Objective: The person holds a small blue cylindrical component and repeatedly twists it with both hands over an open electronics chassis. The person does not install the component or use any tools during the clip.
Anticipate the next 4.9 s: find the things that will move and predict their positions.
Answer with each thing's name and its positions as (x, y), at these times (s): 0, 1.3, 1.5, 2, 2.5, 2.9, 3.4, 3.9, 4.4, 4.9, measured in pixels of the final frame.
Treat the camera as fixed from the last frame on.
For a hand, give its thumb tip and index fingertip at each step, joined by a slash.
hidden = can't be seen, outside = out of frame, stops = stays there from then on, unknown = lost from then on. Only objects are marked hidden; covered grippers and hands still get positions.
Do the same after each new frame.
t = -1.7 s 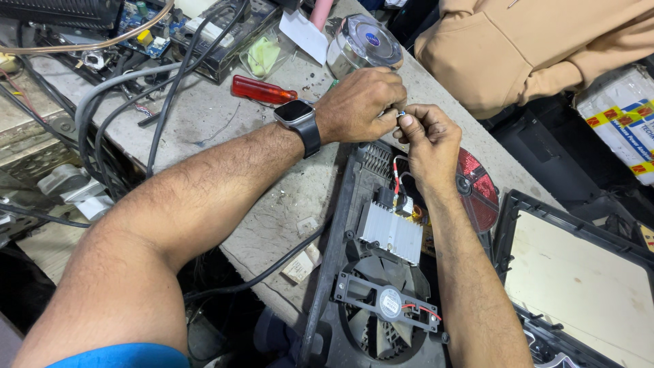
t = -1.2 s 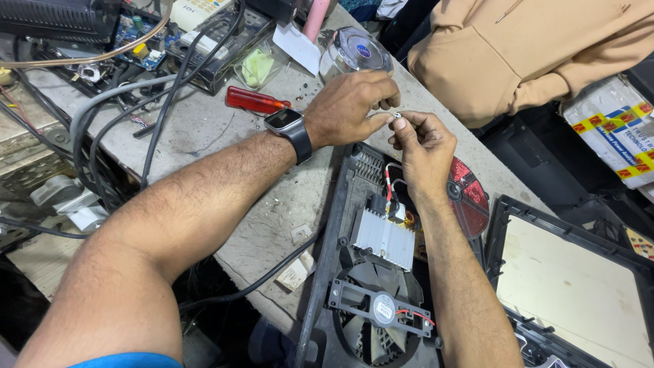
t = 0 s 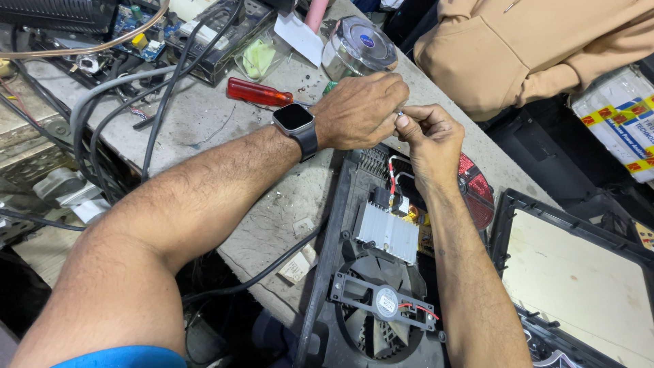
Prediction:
left hand: (394, 120)/(395, 100) (399, 111)/(396, 99) (397, 112)/(393, 102) (389, 114)/(384, 104) (390, 116)/(385, 106) (389, 118)/(384, 106) (379, 101)/(378, 97) (392, 111)/(394, 100) stops

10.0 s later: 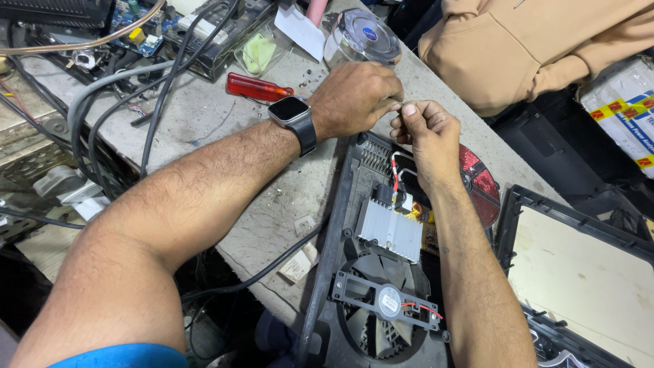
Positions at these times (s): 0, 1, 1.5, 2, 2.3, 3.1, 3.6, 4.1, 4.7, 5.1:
right hand: (408, 105)/(399, 113) (407, 106)/(400, 113) (409, 105)/(398, 113) (404, 109)/(399, 110) (402, 109)/(399, 108) (401, 109)/(399, 108) (396, 113)/(396, 109) (401, 110)/(398, 110) stops

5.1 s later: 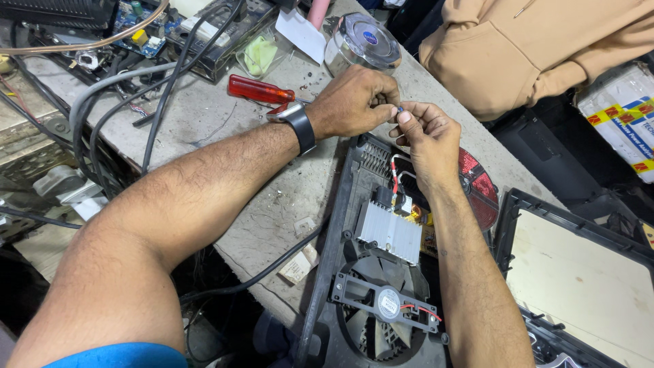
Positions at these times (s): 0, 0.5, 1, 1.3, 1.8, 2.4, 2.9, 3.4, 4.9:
left hand: (396, 112)/(391, 107) (396, 106)/(393, 104) (393, 105)/(388, 102) (395, 106)/(392, 103) (397, 105)/(392, 104) (395, 101)/(393, 108) (397, 97)/(397, 103) (396, 98)/(399, 102) (394, 107)/(397, 98)

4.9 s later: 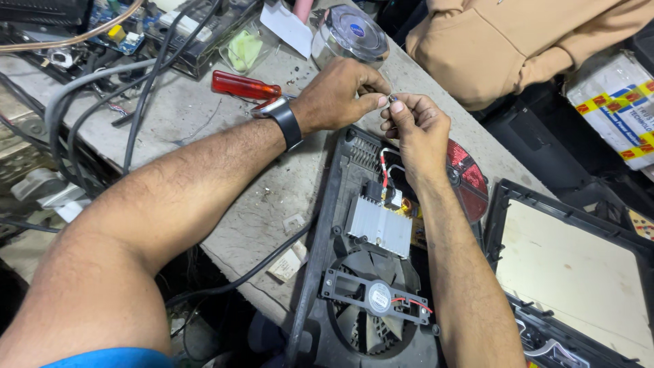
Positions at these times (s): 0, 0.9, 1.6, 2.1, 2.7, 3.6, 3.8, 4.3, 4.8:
left hand: (383, 100)/(386, 91) (373, 104)/(377, 99) (375, 107)/(369, 107) (377, 105)/(380, 100) (379, 108)/(381, 104) (387, 103)/(389, 95) stops
right hand: (395, 103)/(392, 102) (384, 107)/(385, 106) (382, 108)/(384, 107) (390, 105)/(389, 102) (392, 103)/(389, 103) stops

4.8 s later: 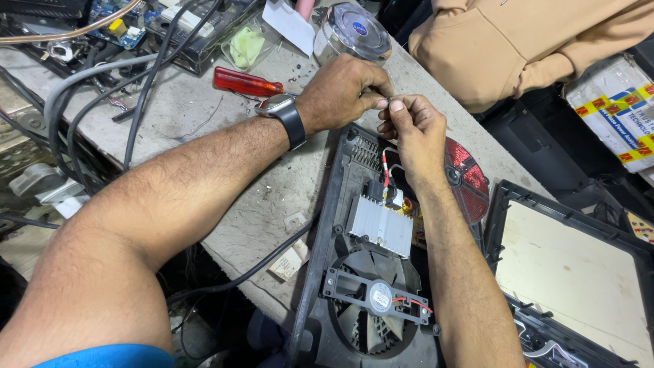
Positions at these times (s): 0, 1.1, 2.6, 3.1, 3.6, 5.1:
left hand: (386, 104)/(388, 96) (384, 104)/(394, 95) (385, 99)/(391, 89) (384, 111)/(382, 102) stops

